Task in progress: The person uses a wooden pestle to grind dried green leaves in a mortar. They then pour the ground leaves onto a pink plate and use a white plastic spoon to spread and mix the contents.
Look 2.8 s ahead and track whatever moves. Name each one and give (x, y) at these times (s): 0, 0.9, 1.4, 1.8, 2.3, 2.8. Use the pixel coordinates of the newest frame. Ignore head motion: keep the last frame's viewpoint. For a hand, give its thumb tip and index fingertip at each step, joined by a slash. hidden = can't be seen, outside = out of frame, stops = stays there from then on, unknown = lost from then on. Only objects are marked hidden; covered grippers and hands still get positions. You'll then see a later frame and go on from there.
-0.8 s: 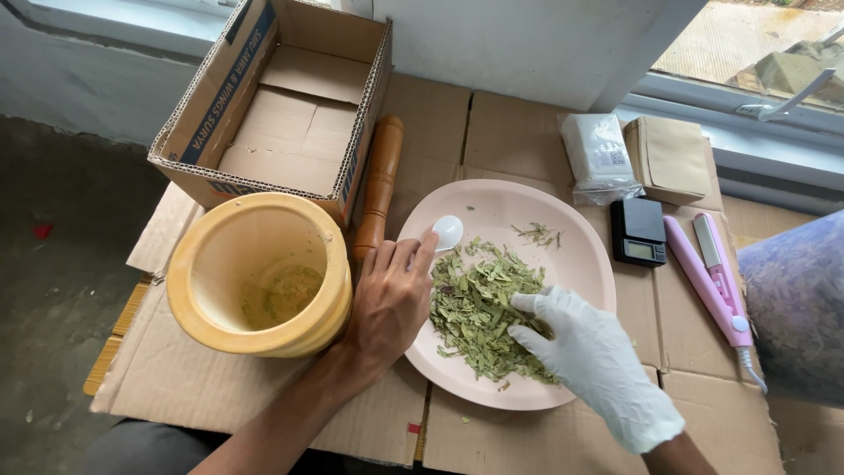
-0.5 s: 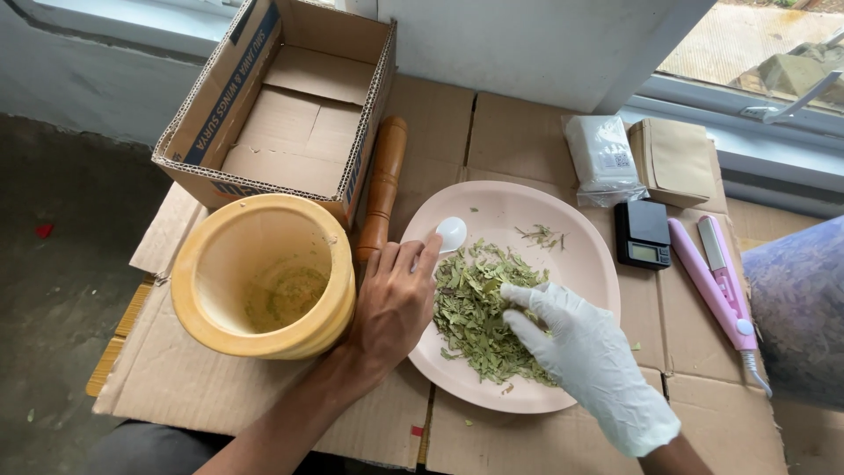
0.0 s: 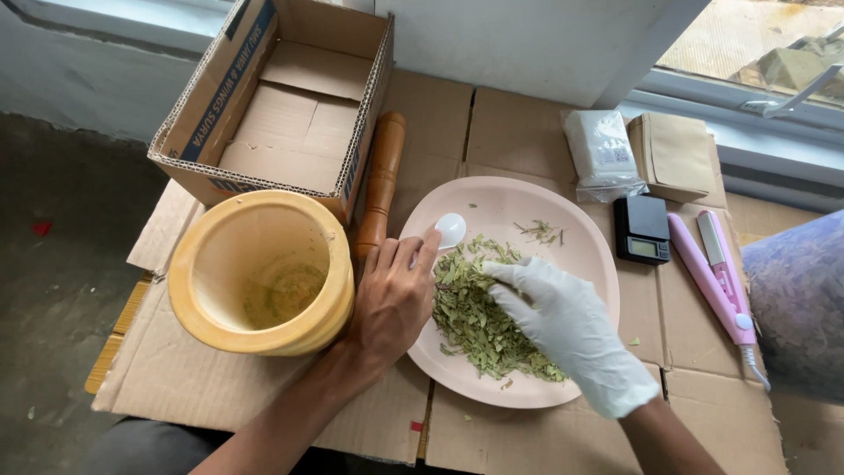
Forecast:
right hand: (494, 291)/(486, 267) (536, 351)/(534, 323) (549, 361)/(543, 323) (555, 322)/(551, 306) (581, 353)/(570, 332) (491, 323)/(496, 287)

